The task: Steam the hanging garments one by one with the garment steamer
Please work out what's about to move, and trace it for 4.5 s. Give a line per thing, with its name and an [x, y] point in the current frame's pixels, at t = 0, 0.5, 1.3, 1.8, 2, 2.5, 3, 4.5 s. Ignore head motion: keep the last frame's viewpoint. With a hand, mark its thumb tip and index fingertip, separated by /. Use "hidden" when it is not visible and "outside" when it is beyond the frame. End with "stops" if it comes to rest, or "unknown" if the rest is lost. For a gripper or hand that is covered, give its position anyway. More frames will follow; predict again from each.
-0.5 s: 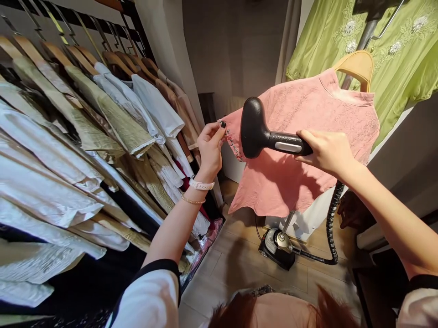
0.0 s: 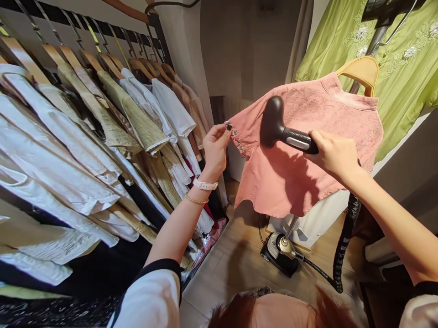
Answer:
pink short-sleeved top on wooden hanger: [315, 141] [319, 140] [315, 138] [325, 143] [327, 142] [333, 145] [329, 143] [336, 149]
black handheld steamer head: [282, 130] [279, 129] [265, 144] [266, 139] [265, 155] [279, 149] [271, 153] [388, 238]
left hand: [233, 127]/[229, 128] [233, 128]/[229, 132] [225, 126]/[225, 128] [231, 132]/[229, 129] [232, 133]/[229, 129] [236, 137]/[235, 133] [235, 141]/[234, 137] [274, 137]/[275, 129]
right hand: [306, 150]/[311, 143] [300, 153]/[306, 142] [290, 159]/[292, 149] [287, 160]/[290, 151] [286, 169]/[287, 160] [298, 171]/[303, 162] [293, 165]/[294, 157] [378, 260]/[383, 268]

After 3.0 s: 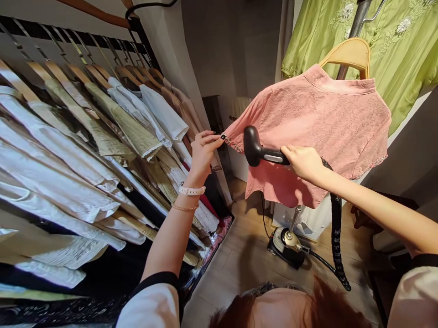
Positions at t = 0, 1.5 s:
pink short-sleeved top on wooden hanger: [316, 135] [329, 140]
black handheld steamer head: [261, 150] [387, 228]
left hand: [222, 141]/[221, 138] [264, 134]/[264, 126]
right hand: [284, 161]/[285, 153] [377, 251]/[383, 258]

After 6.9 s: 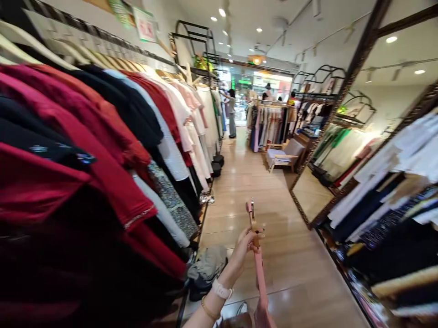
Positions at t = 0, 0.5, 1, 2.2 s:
pink short-sleeved top on wooden hanger: [260, 273] [234, 235] [242, 182] hidden
left hand: [257, 232]/[258, 227] [221, 204]/[224, 202] [240, 164]/[237, 161] [211, 139]/[210, 139]

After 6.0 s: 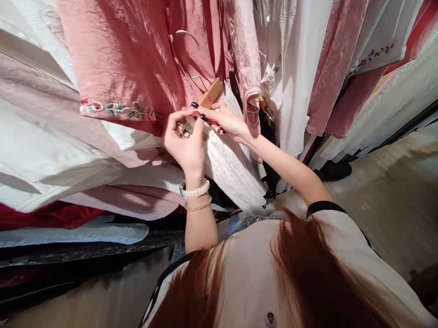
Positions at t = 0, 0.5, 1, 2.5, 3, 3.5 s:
white skirt on wooden clip hanger: [229, 164] [215, 149] [214, 179] hidden hidden hidden
left hand: [200, 117]/[190, 113] [134, 129]/[106, 122] [93, 174]/[80, 180] unknown

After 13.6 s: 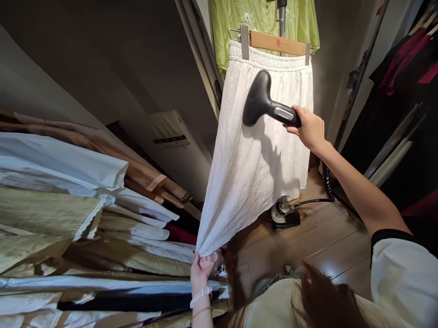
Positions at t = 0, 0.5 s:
black handheld steamer head: [266, 104] [246, 124]
left hand: [200, 252]/[197, 249] [201, 263]/[197, 258]
right hand: [285, 125]/[290, 111] [269, 135]/[270, 121]

